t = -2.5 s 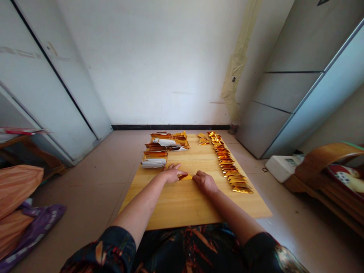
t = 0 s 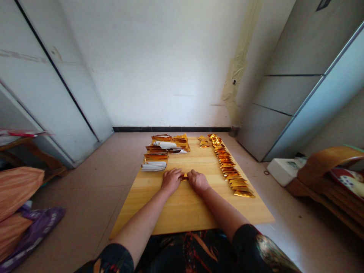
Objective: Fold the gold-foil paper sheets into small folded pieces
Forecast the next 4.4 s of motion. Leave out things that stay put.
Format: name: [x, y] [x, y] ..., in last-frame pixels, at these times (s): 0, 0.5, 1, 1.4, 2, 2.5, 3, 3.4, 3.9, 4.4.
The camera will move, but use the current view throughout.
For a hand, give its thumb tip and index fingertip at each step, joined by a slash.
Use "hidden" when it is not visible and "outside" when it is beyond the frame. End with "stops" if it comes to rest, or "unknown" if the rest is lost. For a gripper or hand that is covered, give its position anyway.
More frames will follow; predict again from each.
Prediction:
gold-foil paper sheet: [185, 177] [184, 177] [182, 177] [184, 177] [185, 178] [185, 178] [186, 177] [197, 162] [204, 149] [205, 146]
left hand: [181, 177]/[184, 174] [180, 177]/[185, 174] [177, 177]/[184, 174] [178, 177]/[184, 174] [180, 180]/[184, 174] [180, 183]/[184, 175] [182, 183]/[182, 169] [180, 184]/[180, 167] [178, 186]/[181, 171] [178, 189]/[182, 173]
right hand: [189, 177]/[189, 178] [186, 177]/[186, 177] [187, 176]/[187, 177] [189, 177]/[189, 178] [190, 179]/[190, 179] [191, 177]/[190, 178] [192, 175]/[192, 178] [203, 160]/[203, 163] [209, 149]/[209, 152] [211, 148]/[210, 149]

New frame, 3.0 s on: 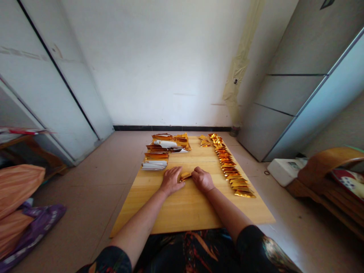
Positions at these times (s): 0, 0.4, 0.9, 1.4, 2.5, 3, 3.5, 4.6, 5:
gold-foil paper sheet: [187, 176] [198, 161] [205, 149] [206, 146] stops
gold-foil paper sheet: hidden hidden hidden hidden [154, 165] [158, 166] [159, 164] [165, 158] [183, 162]
left hand: [182, 183]/[183, 168] [180, 183]/[181, 167] [179, 185]/[181, 170] [178, 188]/[182, 172] [182, 190]/[186, 181] [177, 180]/[181, 178] [168, 177]/[171, 176] [170, 176]/[173, 176] [176, 181]/[180, 172]
right hand: [193, 175]/[193, 177] [204, 160]/[204, 162] [210, 149]/[209, 151] [211, 147]/[210, 149] [164, 167]/[163, 167] [166, 169]/[169, 168] [169, 168]/[170, 168] [172, 163]/[175, 167] [190, 167]/[190, 165]

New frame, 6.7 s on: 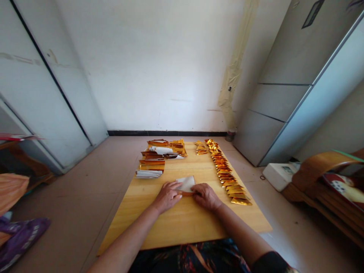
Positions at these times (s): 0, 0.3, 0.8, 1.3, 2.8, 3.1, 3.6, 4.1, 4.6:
left hand: [180, 196]/[183, 196] [179, 188]/[179, 192] [178, 188]/[182, 185] [178, 189]/[182, 189] [178, 187]/[180, 186] stops
right hand: [196, 196]/[193, 195] [194, 182]/[193, 183] [191, 181]/[191, 182] [192, 180]/[192, 182] [193, 179]/[192, 182] [193, 179]/[192, 181] [192, 179]/[192, 181] [191, 181]/[190, 183] [191, 183]/[188, 185]

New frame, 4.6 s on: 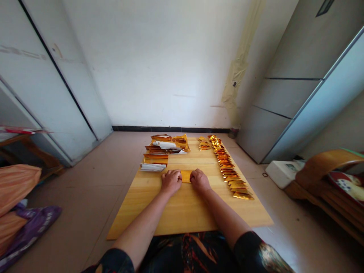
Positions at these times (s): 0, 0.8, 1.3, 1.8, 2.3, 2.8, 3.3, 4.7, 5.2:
left hand: [179, 179]/[181, 179] [181, 180]/[181, 180] [178, 181]/[184, 178] [181, 182]/[185, 175] [183, 177]/[184, 177] [181, 171]/[179, 174] [181, 171]/[178, 174] [182, 176]/[185, 176] [180, 177]/[184, 175]
right hand: [193, 177]/[191, 179] [190, 181]/[191, 180] [196, 180]/[193, 183] [194, 181]/[194, 183] [195, 178]/[193, 177] [195, 169]/[194, 167] [195, 169]/[195, 167] [194, 170]/[192, 169] [192, 172]/[190, 171]

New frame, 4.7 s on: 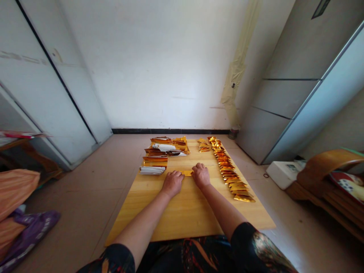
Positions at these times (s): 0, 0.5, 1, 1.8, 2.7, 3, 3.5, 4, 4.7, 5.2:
left hand: [181, 179]/[185, 178] [179, 179]/[184, 177] [179, 179]/[184, 178] [179, 179]/[183, 178] [178, 180]/[183, 178] [179, 180]/[183, 179] [179, 176]/[182, 177] [179, 177]/[182, 178] [178, 173]/[179, 177] [181, 172]/[178, 174]
right hand: [193, 172]/[191, 172] [192, 174]/[189, 173] [184, 176]/[189, 171] [196, 176]/[195, 169] [195, 176]/[192, 176] [194, 178]/[191, 175] [194, 174]/[193, 175] [187, 180]/[183, 178] [194, 173]/[193, 174] [196, 172]/[196, 173]

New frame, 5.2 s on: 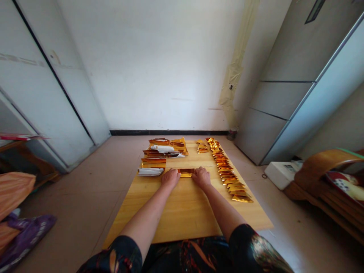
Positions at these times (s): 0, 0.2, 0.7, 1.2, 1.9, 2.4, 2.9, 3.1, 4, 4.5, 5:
right hand: [195, 173]/[195, 174] [195, 173]/[194, 175] [196, 173]/[195, 174] [191, 174]/[189, 175] [183, 177]/[190, 171] [188, 178]/[193, 172] [197, 175]/[196, 174] [190, 172]/[189, 170] [187, 177]/[187, 172] [195, 173]/[193, 168] [192, 176]/[192, 168]

